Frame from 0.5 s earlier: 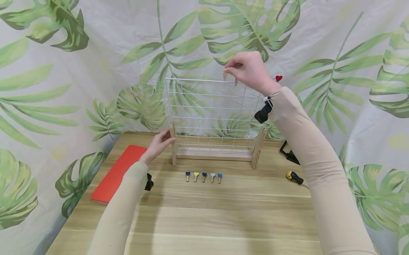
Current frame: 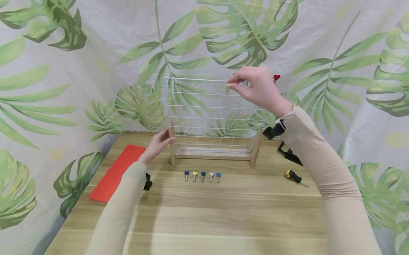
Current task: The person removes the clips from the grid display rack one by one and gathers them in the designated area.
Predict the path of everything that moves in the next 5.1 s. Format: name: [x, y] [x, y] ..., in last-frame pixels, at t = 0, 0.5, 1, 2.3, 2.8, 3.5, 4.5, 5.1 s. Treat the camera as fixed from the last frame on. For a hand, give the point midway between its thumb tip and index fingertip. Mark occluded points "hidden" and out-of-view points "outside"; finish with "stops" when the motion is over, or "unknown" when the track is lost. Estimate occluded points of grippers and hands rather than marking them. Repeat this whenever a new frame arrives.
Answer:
yellow heart clip: [228, 89] [228, 138] [228, 171] [228, 177] stops
orange heart clip: [234, 80] [234, 80] [234, 80] [234, 80] [234, 80] [236, 77] [236, 77] [235, 105]
right hand: [220, 86] [221, 135] [220, 168] [223, 160] [232, 104] [229, 74] [226, 74] [225, 103]

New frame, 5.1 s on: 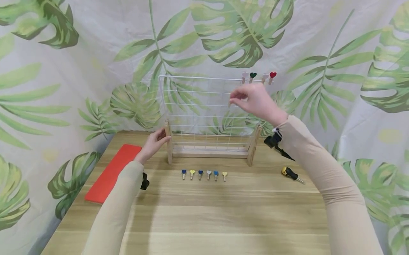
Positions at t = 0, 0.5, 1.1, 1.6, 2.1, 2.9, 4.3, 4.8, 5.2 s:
orange heart clip: [231, 103] [231, 151] [234, 174] stops
white heart clip: [244, 76] [244, 76] [244, 76] [244, 76] [244, 76] [244, 76] [244, 78] [241, 78] [224, 123]
right hand: [222, 101] [222, 149] [225, 170] [225, 172] [228, 165] [242, 72] [236, 74] [235, 75] [217, 120]

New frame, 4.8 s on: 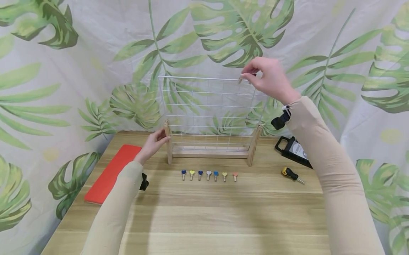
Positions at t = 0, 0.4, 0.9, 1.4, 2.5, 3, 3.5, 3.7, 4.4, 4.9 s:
white heart clip: [240, 79] [224, 123] [200, 175] [187, 188] stops
right hand: [234, 76] [216, 121] [192, 171] [179, 183] [185, 174] [214, 110] [246, 72] [244, 76] [242, 77] [243, 72]

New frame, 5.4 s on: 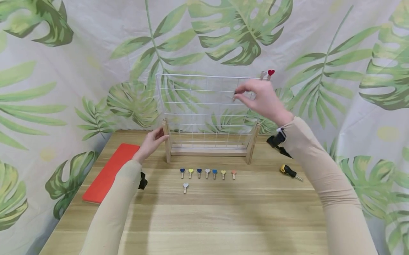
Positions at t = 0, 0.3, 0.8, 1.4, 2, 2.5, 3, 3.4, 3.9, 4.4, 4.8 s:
green heart clip: [235, 96] [219, 130] [202, 170] [195, 187] stops
right hand: [226, 96] [211, 130] [194, 167] [187, 183] [188, 182] [189, 182] [203, 151] [241, 87] [255, 73] stops

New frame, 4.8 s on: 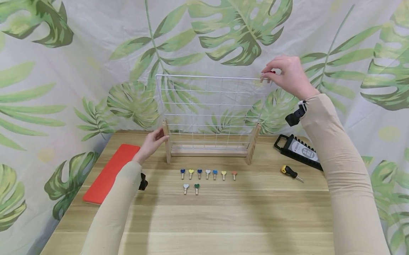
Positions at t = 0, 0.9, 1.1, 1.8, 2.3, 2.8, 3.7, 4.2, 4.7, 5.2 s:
pale pink heart clip: [262, 77] [241, 108] [229, 129] [208, 179] [206, 187] stops
right hand: [254, 75] [232, 108] [221, 129] [201, 176] [198, 183] [199, 182] [255, 83] [261, 72] stops

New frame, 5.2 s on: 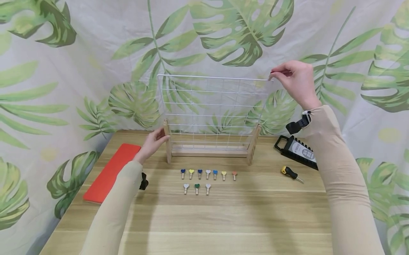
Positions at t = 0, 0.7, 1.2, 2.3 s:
red heart clip: [271, 75] [250, 118] [230, 162] [218, 189]
right hand: [262, 72] [242, 117] [221, 161] [209, 185]

